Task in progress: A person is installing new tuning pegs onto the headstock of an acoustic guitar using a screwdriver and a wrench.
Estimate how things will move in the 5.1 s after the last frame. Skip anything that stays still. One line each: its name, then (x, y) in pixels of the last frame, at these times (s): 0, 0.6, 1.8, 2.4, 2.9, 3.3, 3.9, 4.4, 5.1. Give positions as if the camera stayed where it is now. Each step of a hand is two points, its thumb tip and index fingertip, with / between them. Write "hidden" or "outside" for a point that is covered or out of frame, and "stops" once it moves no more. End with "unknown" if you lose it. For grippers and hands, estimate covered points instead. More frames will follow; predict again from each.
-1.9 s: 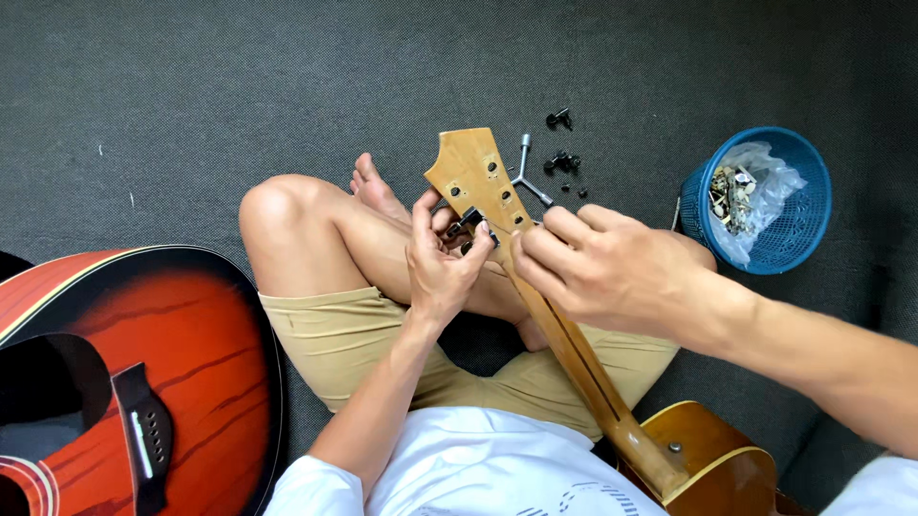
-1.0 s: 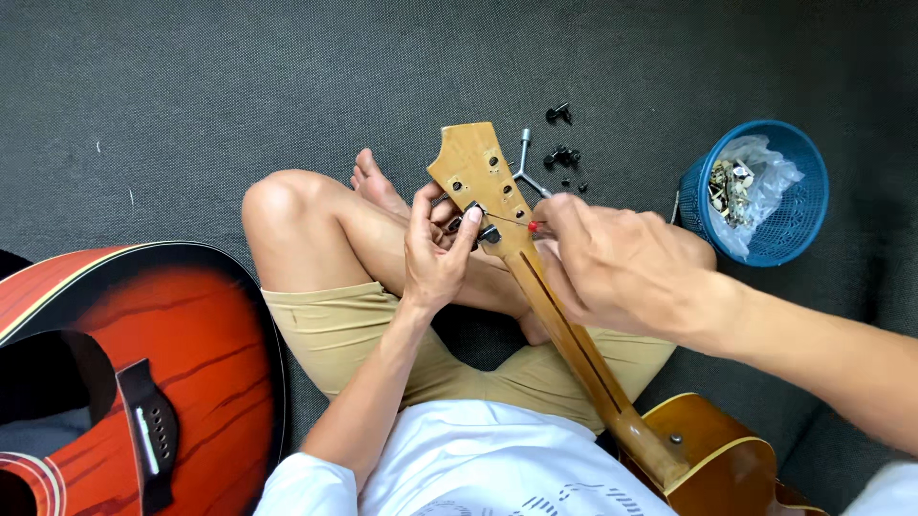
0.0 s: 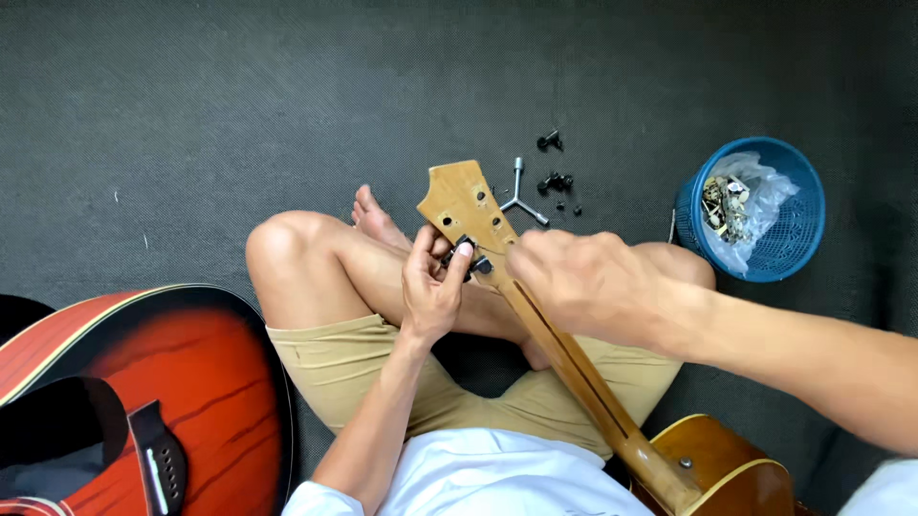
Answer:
left hand: (462, 246)/(457, 224) (478, 250)/(451, 214) (461, 250)/(442, 214) (470, 249)/(452, 206) (456, 258)/(441, 214) (466, 252)/(451, 210) (471, 248)/(459, 216) (478, 254)/(454, 217) (483, 251)/(452, 213)

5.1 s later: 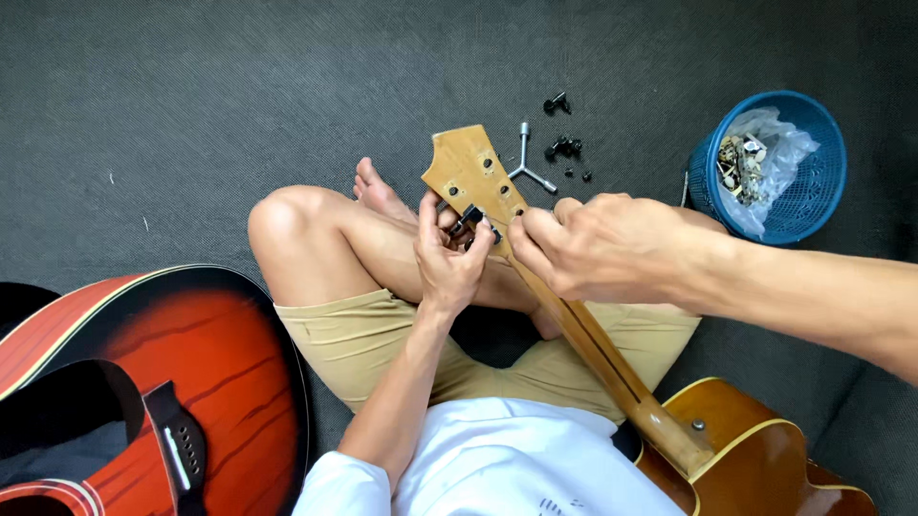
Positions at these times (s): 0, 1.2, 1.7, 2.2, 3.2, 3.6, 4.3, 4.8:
brown acoustic guitar with light wooden neck: (611, 370) (610, 367) (608, 369) (620, 374) (636, 362) stops
small red-handled screwdriver: (509, 229) (508, 225) (509, 227) (597, 152) (583, 143) (581, 153) (609, 142) (619, 138)
black tuning peg: hidden hidden hidden hidden (498, 160) (486, 162) (517, 136) (516, 151)
left hand: (485, 224)/(452, 185) (483, 224)/(454, 185) (482, 223)/(454, 184) (491, 219)/(464, 181) (499, 166)/(498, 148) (489, 171)/(484, 161) (521, 134)/(512, 129) (516, 163)/(502, 147)
right hand: (558, 241)/(546, 241) (549, 244)/(527, 229) (540, 268)/(521, 226) (611, 165)/(598, 154) (570, 152)/(566, 157) (569, 153)/(565, 157) (596, 141)/(590, 143) (597, 153)/(597, 145)

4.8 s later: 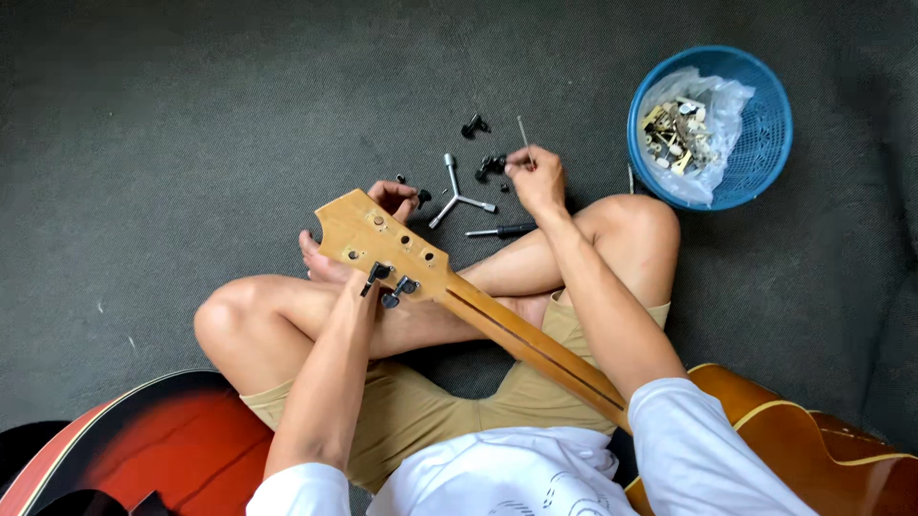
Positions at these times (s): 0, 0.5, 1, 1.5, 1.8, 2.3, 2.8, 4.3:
small red-handled screwdriver: (528, 148) (471, 193) (479, 190) (529, 152) (502, 153) (504, 154) (475, 190) (470, 179)
black tuning peg: (417, 196) (437, 204) (444, 212) (412, 187) (409, 190) (417, 202) stops
black tuning peg: (488, 168) (488, 168) (488, 168) (488, 168) (485, 166) (471, 175) (450, 214) (446, 208)
left hand: (417, 209)/(402, 198) (424, 198)/(409, 186) (426, 200)/(414, 187) (419, 226)/(408, 213) (424, 223)/(414, 209) (437, 214)/(427, 200) (447, 215)/(437, 201) (446, 215)/(441, 200)
right hand: (512, 168)/(510, 160) (456, 206)/(447, 192) (453, 211)/(450, 199) (507, 161)/(509, 151) (492, 168)/(488, 154) (481, 172)/(478, 165) (449, 205)/(447, 201) (452, 203)/(451, 201)

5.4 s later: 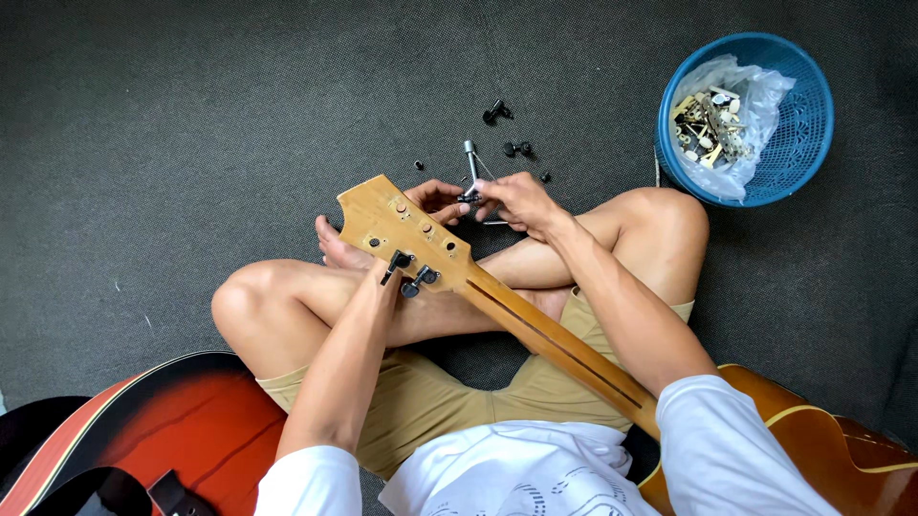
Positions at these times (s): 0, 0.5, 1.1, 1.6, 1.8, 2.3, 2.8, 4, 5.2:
small red-handled screwdriver: (492, 176) (495, 170) (518, 158) (519, 155) (514, 159) (510, 160) (504, 160) (511, 160) (524, 138)
black tuning peg: (468, 199) (466, 199) (458, 195) (322, 192) (305, 261) (358, 247) stops
left hand: (421, 185)/(441, 179) (388, 185)/(432, 175) (353, 198)/(421, 176) (329, 207)/(308, 187) (304, 270)/(285, 244) (355, 260)/(343, 242) (358, 251)/(339, 236) (302, 232)/(310, 231) (451, 164)/(442, 163)
right hand: (475, 188)/(473, 200) (474, 192)/(474, 196) (488, 178)/(490, 170) (498, 163)/(497, 162) (494, 166)/(492, 167) (491, 169)/(487, 170) (488, 170)/(483, 171) (494, 167)/(489, 167) (529, 145)/(520, 142)

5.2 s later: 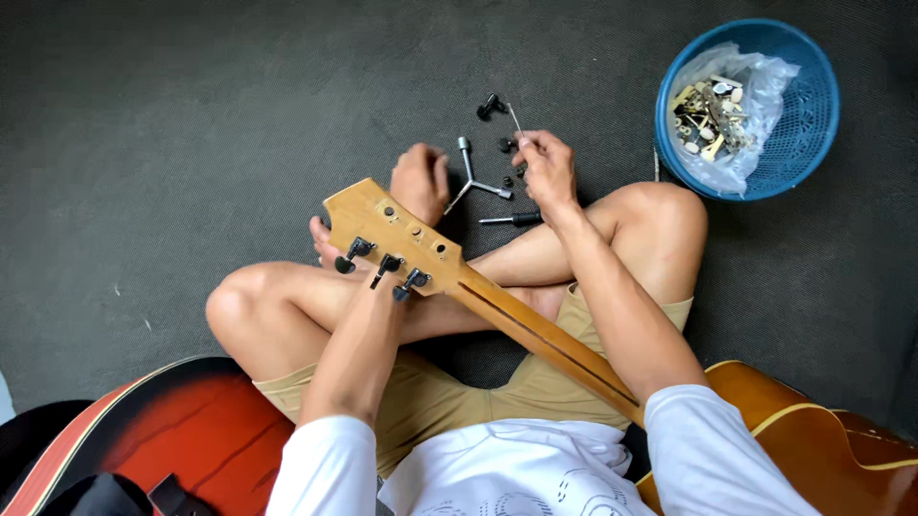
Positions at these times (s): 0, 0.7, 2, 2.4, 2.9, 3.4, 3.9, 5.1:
small red-handled screwdriver: (521, 133) (573, 119) (701, 120) (699, 121) (708, 115) (706, 114) (723, 112) (719, 110)
left hand: (447, 161)/(438, 160) (416, 155)/(424, 166) (451, 167)/(445, 170) stops
right hand: (525, 141)/(517, 137) (562, 120)/(558, 118) (703, 129)/(700, 128) (699, 127)/(696, 121) (707, 126)/(703, 125) (707, 129)/(704, 124) (720, 125)/(713, 120) (710, 125)/(708, 125)

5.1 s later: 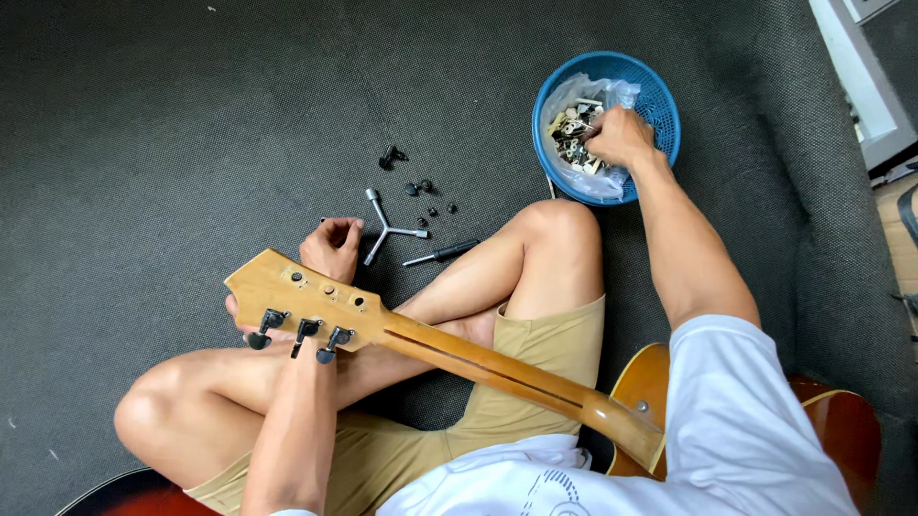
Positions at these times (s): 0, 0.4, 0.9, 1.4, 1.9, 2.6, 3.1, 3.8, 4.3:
small red-handled screwdriver: (590, 129) (583, 132) (602, 123) (588, 132) (583, 139) (601, 124) (407, 200) (391, 232) (380, 243)
left hand: (359, 222)/(356, 222) (360, 221)/(356, 222) (361, 219)/(357, 220) (360, 222)/(358, 221) (360, 220)/(358, 220) (366, 217)/(364, 214) (380, 233)/(380, 226) (366, 247)/(374, 253) (358, 241)/(366, 244)
right hand: (585, 142)/(585, 142) (583, 143)/(583, 143) (587, 135)/(594, 136) (587, 142)/(588, 140) (590, 139)/(591, 143) (587, 129)/(587, 132) (393, 230)/(392, 221) (374, 255)/(370, 243) (377, 244)/(353, 233)

